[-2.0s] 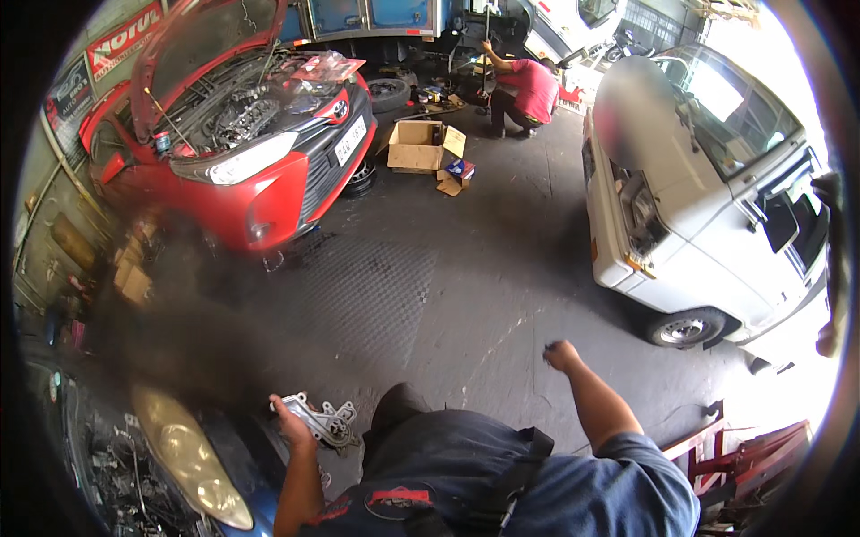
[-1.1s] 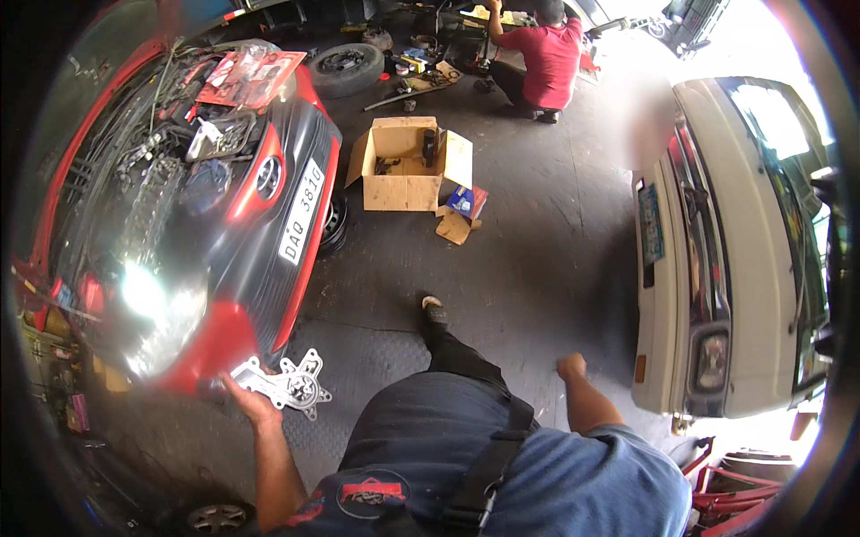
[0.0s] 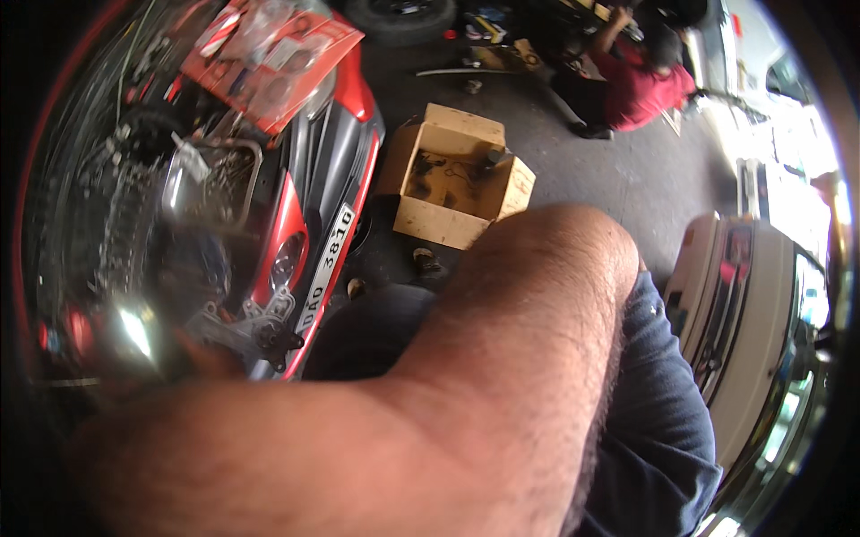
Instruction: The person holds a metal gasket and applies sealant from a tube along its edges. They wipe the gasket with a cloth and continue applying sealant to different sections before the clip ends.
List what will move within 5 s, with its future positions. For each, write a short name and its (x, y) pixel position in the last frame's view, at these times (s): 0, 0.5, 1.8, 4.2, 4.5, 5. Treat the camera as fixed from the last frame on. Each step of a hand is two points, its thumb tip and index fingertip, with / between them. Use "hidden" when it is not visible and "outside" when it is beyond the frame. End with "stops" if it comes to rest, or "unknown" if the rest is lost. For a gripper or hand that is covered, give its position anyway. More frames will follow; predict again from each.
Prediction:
silver metal water pump housing with gasket: (255, 330) (235, 401) (197, 331) (198, 325) (199, 320) (206, 318)
left hand: (179, 345)/(206, 320) (191, 455)/(195, 414) (178, 372)/(184, 364) (155, 341)/(161, 333) (162, 338)/(160, 339) (203, 343)/(194, 343)
right hand: outside (297, 322)/(312, 299) (250, 262)/(262, 252) (195, 295)/(193, 288) (191, 294)/(189, 285) (197, 293)/(197, 277)

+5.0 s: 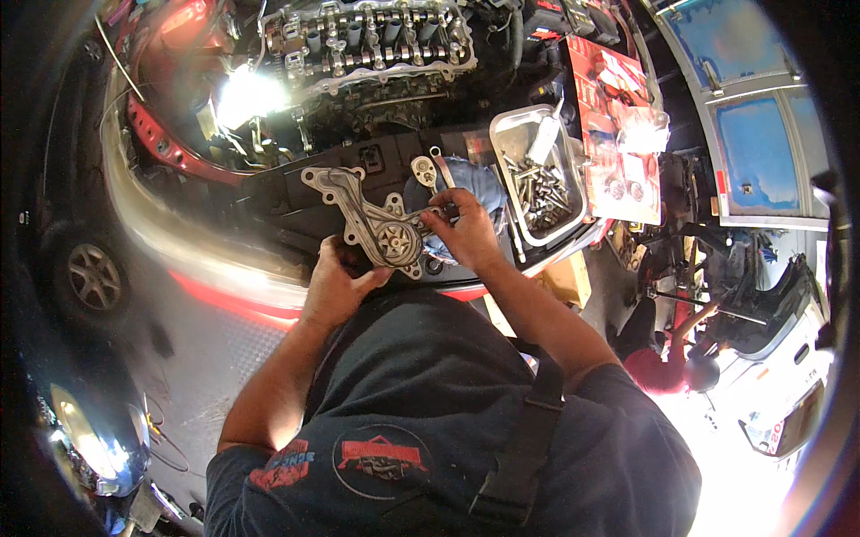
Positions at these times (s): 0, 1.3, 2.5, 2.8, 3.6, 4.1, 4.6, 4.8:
silver metal water pump housing with gasket: (378, 228) (380, 221) (383, 184) (393, 174) (385, 217) (385, 225) stops
left hand: (384, 267)/(347, 238) (382, 256)/(352, 243) (431, 232)/(372, 234) (436, 221)/(369, 219) (425, 247)/(367, 241) (393, 255)/(359, 241) (375, 229)/(364, 217) (373, 229)/(367, 220)
right hand: (424, 217)/(436, 202) (428, 221)/(433, 213) (441, 182)/(436, 171) (448, 172)/(445, 162) (421, 222)/(424, 211) (418, 228)/(425, 215) (397, 224)/(399, 197) (400, 224)/(405, 207)

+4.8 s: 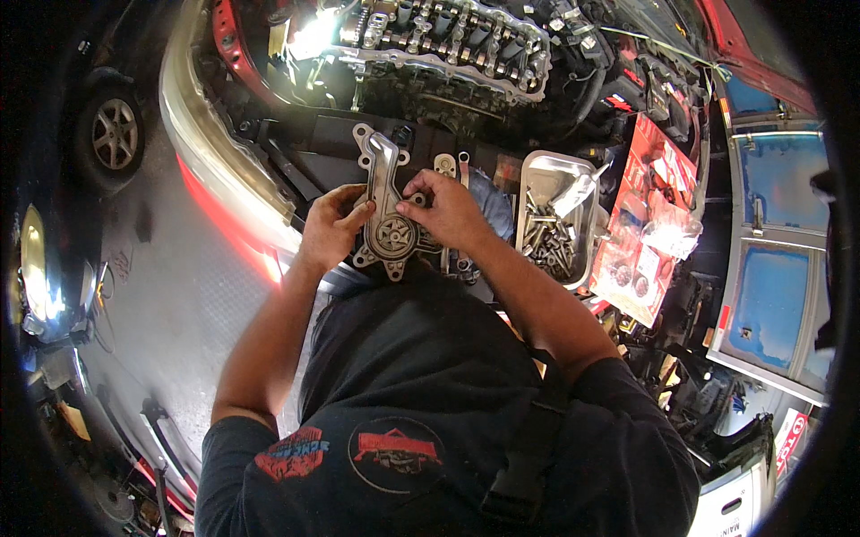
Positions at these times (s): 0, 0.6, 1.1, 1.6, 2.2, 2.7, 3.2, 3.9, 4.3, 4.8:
silver metal water pump housing with gasket: (388, 211) (386, 219) (386, 218) (386, 221) (387, 223) (387, 227) (391, 221) (377, 248) (351, 229) (297, 219)
steel ratchet and spanner pair: (454, 177) (454, 177) (454, 177) (454, 177) (454, 177) (454, 177) (454, 177) (454, 177) (454, 177) (445, 193)
left hand: (373, 202)/(372, 192) (376, 181)/(378, 182) (368, 150)/(372, 157) (380, 178)/(376, 159) (373, 207)/(374, 187) (375, 252)/(366, 214) (380, 262)/(358, 235) (372, 277)/(362, 245) (313, 213)/(342, 202) (263, 211)/(291, 195)
right hand: (400, 210)/(413, 196) (391, 194)/(403, 186) (397, 171)/(412, 170) (392, 161)/(397, 155) (389, 197)/(398, 190) (388, 200)/(395, 194) (428, 258)/(439, 239) (418, 277)/(419, 256) (424, 259)/(429, 233) (433, 213)/(458, 203)

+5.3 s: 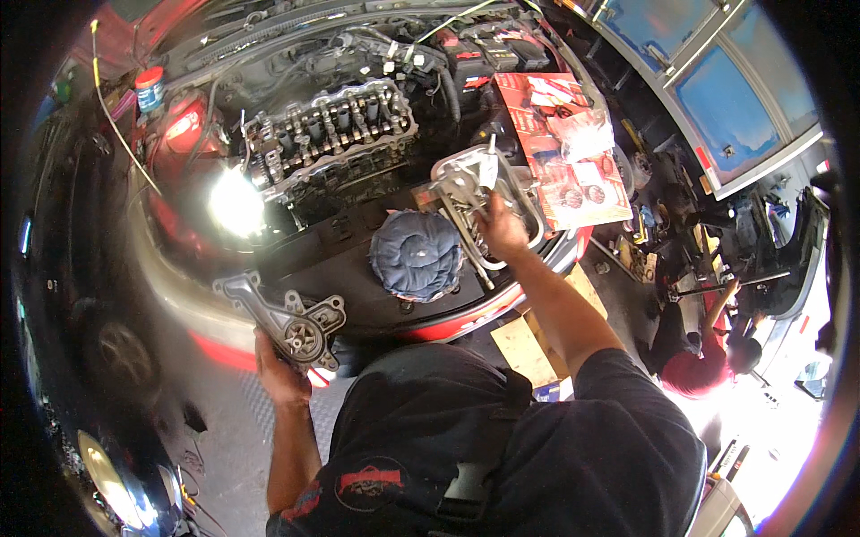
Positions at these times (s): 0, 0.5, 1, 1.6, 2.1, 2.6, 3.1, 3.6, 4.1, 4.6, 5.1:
silver metal water pump housing with gasket: (288, 324) (277, 309) (267, 286) (264, 286) (270, 295) (280, 295) (269, 286) (234, 278) (279, 287) (286, 315) (274, 315)
blue round cloth rag: (417, 255) (417, 255) (403, 259) (318, 299) (356, 321) (436, 314) (392, 338) (331, 339) (315, 336) (285, 236) (372, 297)
steel ratchet and spanner pair: (469, 209) (489, 208) stops
left hand: (256, 332)/(274, 311) (242, 310)/(261, 296) (233, 292)/(255, 279) (228, 295)/(252, 280) (233, 306)/(262, 289) (241, 313)/(262, 288) (227, 306)/(248, 276) (211, 320)/(212, 279) (266, 311)/(288, 299) (249, 323)/(270, 314) (238, 315)/(263, 306)
right hand: (474, 216)/(488, 192) (492, 217)/(500, 197) (420, 231)/(422, 215) (317, 257)/(316, 234) (329, 288)/(316, 282) (386, 286)/(377, 275) (363, 299)/(354, 284) (326, 326)/(324, 311) (262, 309)/(258, 294) (257, 197)/(258, 177) (379, 282)/(382, 246)

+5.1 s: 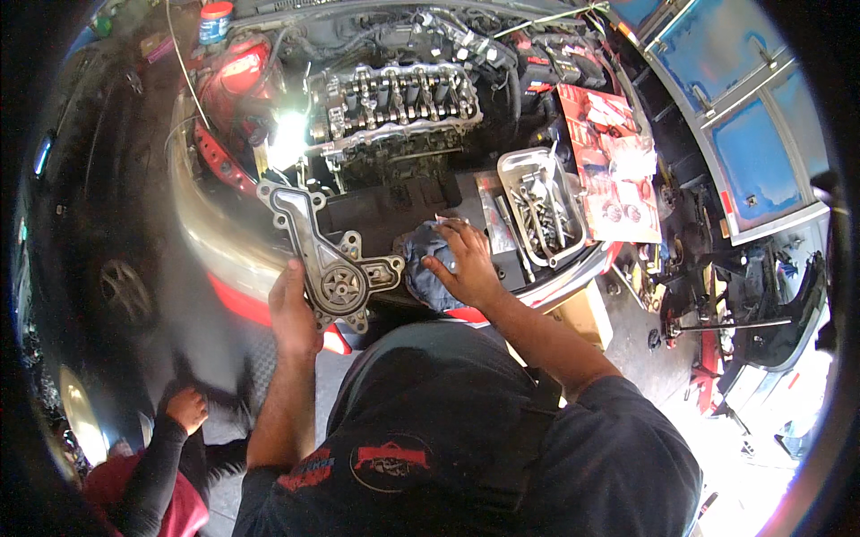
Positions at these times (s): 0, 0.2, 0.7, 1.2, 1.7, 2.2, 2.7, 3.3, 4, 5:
silver metal water pump housing with gasket: (327, 266) (344, 268) (409, 252) (477, 231) (450, 260) (432, 249) stops
blue round cloth rag: (435, 264) (444, 264) (456, 245) stops
left hand: (288, 260)/(315, 255) (306, 262)/(333, 259) (362, 241)/(388, 238) (470, 286)/(445, 232) (430, 283)/(422, 262) (404, 245)/(401, 246) (399, 230)/(396, 230) (409, 223)/(403, 220) (385, 200)/(381, 205) (408, 381)/(391, 383)
right hand: (433, 254)/(443, 220) (448, 242)/(463, 214) (484, 252)/(464, 242) (530, 238)/(510, 220) (489, 273)/(481, 250) (466, 240)/(459, 234) (468, 241)/(460, 239) (411, 214)/(415, 206) (419, 211)/(415, 194) (515, 304)/(510, 298)

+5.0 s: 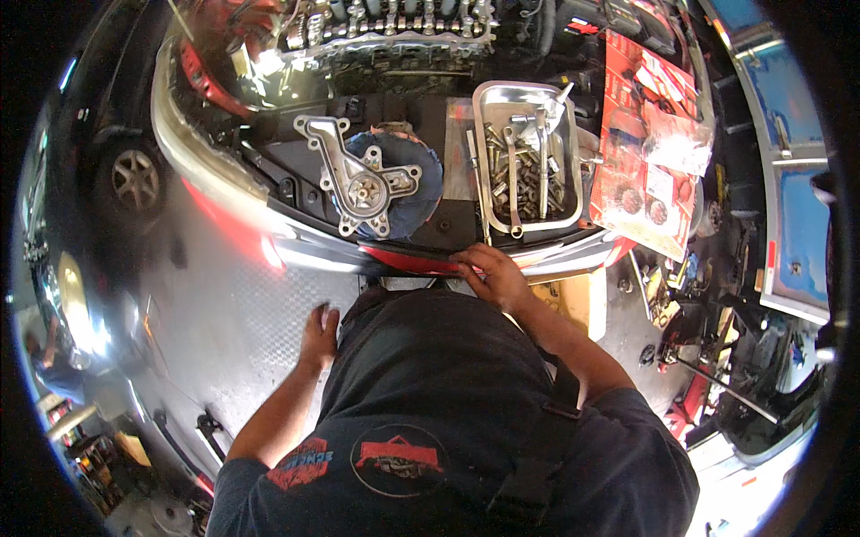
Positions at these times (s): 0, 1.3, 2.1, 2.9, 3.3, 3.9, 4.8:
silver sealant tube with nozzle: (554, 111) (554, 111) (575, 126) (393, 272) (411, 296) (481, 405) (503, 424)
left hand: (333, 312)/(324, 308) (242, 179)/(246, 183) (258, 165)/(257, 158) (346, 293)/(353, 284) (379, 318)/(382, 305) (441, 402)/(440, 391) (455, 432)/(454, 420)
right hand: (460, 268)/(457, 257) (453, 254)/(454, 247) (571, 127)/(581, 135) (411, 280)/(425, 253) (398, 326)/(404, 313) (465, 406)/(473, 384) (474, 461)/(482, 448)

